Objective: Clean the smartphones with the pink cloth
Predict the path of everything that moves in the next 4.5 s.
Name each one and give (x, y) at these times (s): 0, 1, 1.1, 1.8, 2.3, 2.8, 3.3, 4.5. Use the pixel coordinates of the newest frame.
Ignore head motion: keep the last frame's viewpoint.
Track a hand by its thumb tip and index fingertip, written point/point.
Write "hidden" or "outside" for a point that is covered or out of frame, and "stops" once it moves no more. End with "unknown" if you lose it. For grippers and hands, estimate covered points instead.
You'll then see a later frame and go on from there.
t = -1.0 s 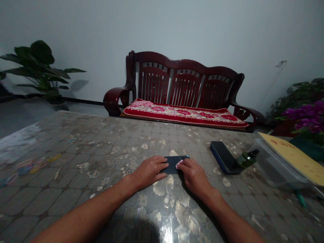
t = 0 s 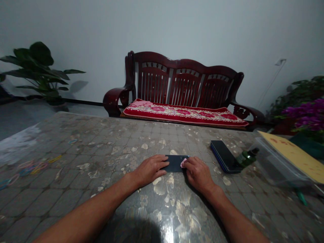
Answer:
small pink cloth: (183, 163) (175, 160) (176, 160) (173, 160) (171, 162) stops
right hand: (189, 168)/(181, 167) (177, 165)/(172, 164) (179, 164)/(174, 163) (176, 165)/(170, 163) (175, 167)/(168, 165) (175, 169)/(168, 167) (176, 170)/(169, 169) (174, 169)/(168, 169)

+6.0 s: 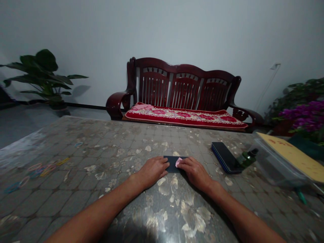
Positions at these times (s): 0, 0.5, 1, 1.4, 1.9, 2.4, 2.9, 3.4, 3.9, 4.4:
small pink cloth: (178, 162) (175, 156) (169, 155) (173, 155) (175, 161) (173, 163) (167, 166) (166, 166) (173, 166) (182, 157)
left hand: (166, 172)/(168, 169) (165, 171)/(167, 171) (166, 172)/(168, 174) (166, 172)/(167, 174) (165, 172)/(171, 157) (163, 173)/(169, 156) (164, 173)/(169, 153) (164, 173)/(169, 151) (165, 173)/(172, 157) (165, 172)/(169, 159)
right hand: (181, 168)/(175, 166) (177, 160)/(171, 160) (172, 159)/(166, 160) (175, 159)/(169, 159) (181, 164)/(173, 165) (179, 168)/(172, 169) (172, 169)/(166, 171) (172, 170)/(165, 172) (180, 170)/(173, 172) (188, 162)/(181, 162)

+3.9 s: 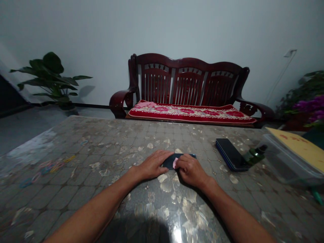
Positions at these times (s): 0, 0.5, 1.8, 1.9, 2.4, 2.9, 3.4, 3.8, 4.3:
small pink cloth: (175, 163) (184, 154) (176, 151) (178, 147) (178, 146) (176, 150) stops
left hand: (167, 170)/(174, 154) (167, 169)/(171, 156) (171, 174)/(173, 165) stops
right hand: (182, 167)/(175, 169) (191, 159)/(183, 159) (179, 154)/(174, 155) (181, 151)/(175, 151) (182, 151)/(175, 151) (182, 154)/(175, 155) stops

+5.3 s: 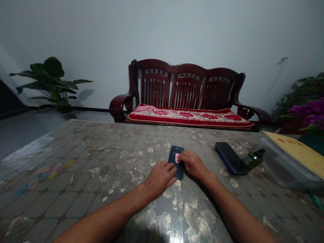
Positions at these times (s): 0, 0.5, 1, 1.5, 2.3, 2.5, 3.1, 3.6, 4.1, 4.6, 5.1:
small pink cloth: (178, 158) (177, 154) (177, 151) (176, 151) (176, 151) (176, 153) (176, 153) (175, 154) (175, 157) (178, 155) (187, 146)
left hand: (175, 180)/(175, 171) (175, 180)/(174, 172) (174, 180)/(174, 172) (174, 180)/(174, 172) (174, 180)/(175, 172) (175, 180)/(175, 172) (174, 180)/(174, 172) (174, 180)/(175, 172) (174, 180)/(174, 172) (174, 179)/(175, 172) (170, 159)/(180, 158)
right hand: (182, 159)/(177, 163) (181, 156)/(177, 159) (180, 151)/(176, 155) (182, 153)/(174, 155) (183, 154)/(175, 155) (182, 154)/(175, 157) (183, 155)/(175, 157) (183, 157)/(175, 158) (182, 159)/(175, 160) (183, 157)/(178, 159) (189, 146)/(187, 146)

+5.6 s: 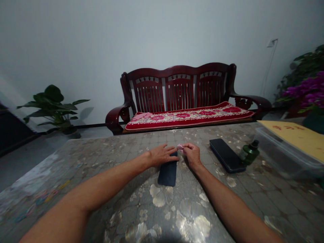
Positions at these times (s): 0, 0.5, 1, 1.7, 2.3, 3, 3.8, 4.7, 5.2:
dark blue smartphone: (169, 169) (170, 166) (175, 164) (170, 163) stops
small pink cloth: (180, 147) (181, 147) (183, 146) (175, 156) (176, 155) (175, 157) (174, 159) (169, 159) (167, 160)
left hand: (161, 162)/(178, 160) (157, 168)/(166, 156) (167, 171)/(165, 160) (163, 173)/(163, 159) (164, 172)/(163, 159) (164, 171)/(163, 157) stops
right hand: (183, 147)/(181, 147) (183, 147)/(181, 146) (184, 145)/(183, 146) (178, 157)/(174, 159) (180, 156)/(176, 158) (179, 158)/(175, 158) (178, 159)/(174, 158) (176, 161)/(168, 160) (173, 160)/(166, 161)

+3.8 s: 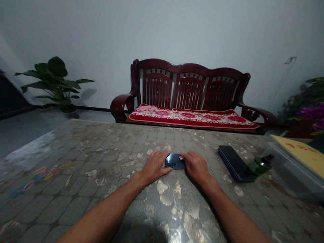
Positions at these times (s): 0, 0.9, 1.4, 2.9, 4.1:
dark blue smartphone: (177, 161) (176, 162) (177, 162) (173, 156) (179, 154)
small pink cloth: (181, 158) (177, 158) (175, 158) (180, 153) (190, 151)
left hand: (170, 169)/(171, 154) (169, 168)/(171, 153) (170, 170)/(172, 154) (169, 158)/(168, 157) (168, 154)/(169, 155)
right hand: (186, 159)/(181, 157) (183, 160)/(176, 159) (181, 159)/(174, 159) (186, 157)/(179, 155) (192, 153)/(188, 152)

